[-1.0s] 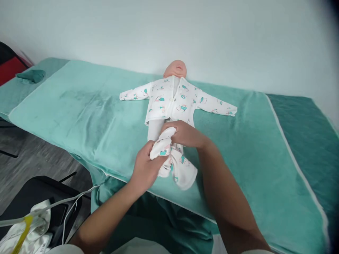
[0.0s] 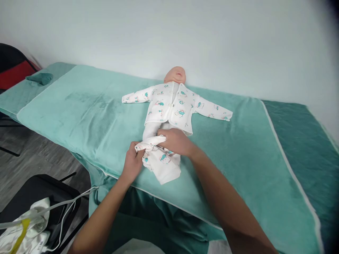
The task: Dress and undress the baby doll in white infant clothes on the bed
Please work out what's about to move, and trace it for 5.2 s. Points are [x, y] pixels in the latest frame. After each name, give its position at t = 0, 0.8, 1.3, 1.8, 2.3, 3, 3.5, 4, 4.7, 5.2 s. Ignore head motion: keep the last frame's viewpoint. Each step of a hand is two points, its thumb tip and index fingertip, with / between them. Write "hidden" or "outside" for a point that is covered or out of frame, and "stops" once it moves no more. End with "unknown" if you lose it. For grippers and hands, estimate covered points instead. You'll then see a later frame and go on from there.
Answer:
white printed baby pants: [160, 159] [153, 155] [157, 160] [155, 157] [157, 161] [156, 159] [155, 157] [158, 154] [152, 158] [159, 164]
left hand: [144, 146]/[143, 149] [142, 139]/[142, 140] [145, 156]/[143, 148] [143, 150]/[143, 146] [151, 163]/[147, 145] [145, 157]/[142, 151] [142, 149]/[142, 140] [144, 149]/[144, 138] [144, 146]/[142, 140] [147, 169]/[145, 152]
right hand: [156, 141]/[162, 143] [156, 150]/[158, 144] [156, 147]/[158, 147] [159, 144]/[159, 141] [161, 150]/[159, 144] [163, 146]/[161, 141] [164, 146]/[161, 139] [164, 141]/[163, 137] [159, 154]/[162, 150] [161, 148]/[162, 149]

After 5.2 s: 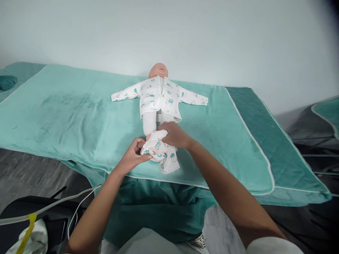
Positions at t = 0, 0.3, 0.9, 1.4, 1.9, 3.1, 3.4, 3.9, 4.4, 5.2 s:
white printed baby pants: [161, 150] [166, 151] [158, 147] [156, 147] [156, 149] [158, 155] [156, 151] [151, 145] [150, 134] [151, 133]
left hand: [153, 156]/[146, 143] [156, 158]/[154, 156] [147, 140]/[148, 137] [146, 138]/[145, 134] [153, 145]/[153, 142] [149, 153]/[145, 156] [146, 148]/[143, 147] [144, 137]/[141, 133] [141, 117]/[141, 117] [140, 111]/[140, 114]
right hand: [159, 137]/[161, 138] [165, 140]/[160, 141] [152, 133]/[154, 131] [153, 144]/[152, 138] [152, 138]/[153, 134] [154, 151]/[156, 144] [155, 145]/[154, 139] [157, 140]/[158, 135] [155, 123]/[154, 121] [152, 136]/[152, 129]

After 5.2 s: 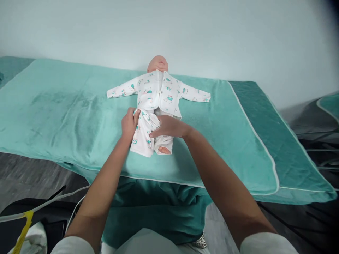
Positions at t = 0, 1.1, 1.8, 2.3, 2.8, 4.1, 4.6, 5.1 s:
white printed baby pants: [149, 134] [151, 135] [156, 133] [156, 133] [156, 133] [156, 121] [157, 121] [158, 119]
left hand: [138, 110]/[137, 113] [140, 133]/[136, 142] [142, 107]/[141, 104] [150, 110]/[152, 106] [117, 104]/[113, 104] [142, 94]/[140, 96] [143, 94]/[139, 103] [142, 95]/[144, 99]
right hand: [150, 137]/[150, 129] [154, 124]/[152, 122] [162, 111]/[165, 106] [164, 104]/[167, 109] [206, 105]/[210, 109] [169, 95]/[172, 99] [173, 109]/[173, 107] [173, 98]/[179, 101]

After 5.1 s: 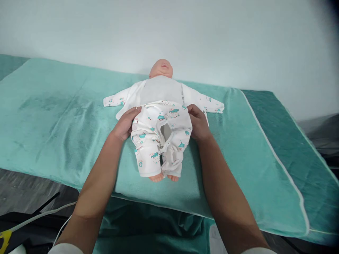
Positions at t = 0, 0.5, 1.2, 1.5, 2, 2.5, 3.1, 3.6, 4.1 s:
white printed baby pants: [161, 137] [161, 137] [161, 134] [161, 135] [158, 131] [160, 132] [162, 129] [163, 126] [159, 127]
left hand: [143, 107]/[145, 110] [145, 108]/[149, 111] [143, 103]/[148, 107] [145, 106]/[142, 108] [139, 93]/[136, 95] [149, 104]/[148, 106] [146, 101]/[150, 102] [144, 96]/[148, 102] unknown
right hand: [179, 112]/[186, 115] [178, 110]/[182, 113] [179, 103]/[180, 103] [183, 109]/[180, 101] [176, 92]/[177, 99] [175, 106]/[180, 112] [175, 102]/[181, 102] [178, 97]/[177, 101] [179, 94]/[174, 101]

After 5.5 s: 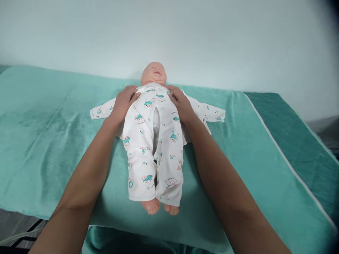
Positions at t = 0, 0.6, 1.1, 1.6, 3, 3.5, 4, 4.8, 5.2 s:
white printed baby pants: [154, 143] [155, 137] [153, 134] [157, 135] hidden [153, 136] [154, 132] [151, 144] [147, 144]
baby doll: [154, 123] [154, 123] [154, 123] [156, 121] hidden [153, 119] [153, 119] [150, 132] [150, 132]
left hand: [142, 94]/[138, 97] [139, 87]/[136, 89] [135, 104]/[136, 93] [140, 115]/[135, 109] unknown
right hand: [166, 93]/[170, 101] [166, 86]/[170, 89] [168, 105]/[165, 96] [167, 120]/[168, 120] unknown

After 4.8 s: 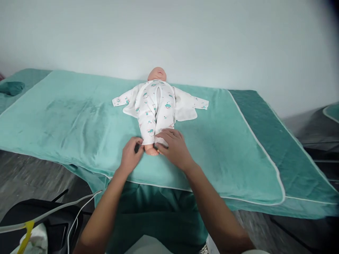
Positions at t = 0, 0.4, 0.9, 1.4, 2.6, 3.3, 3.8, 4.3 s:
left hand: [143, 146]/[144, 142] [141, 144]/[142, 143] [146, 154]/[147, 147] [149, 149]/[150, 148] [149, 154]/[149, 150] [140, 123]/[144, 116] [150, 114]/[150, 111] [143, 111]/[144, 113]
right hand: [157, 143]/[154, 139] [151, 141]/[151, 144] [172, 146]/[168, 140] [168, 146]/[168, 148] [174, 136]/[173, 143] [170, 125]/[165, 118] [161, 116]/[158, 112] [160, 121]/[160, 119]

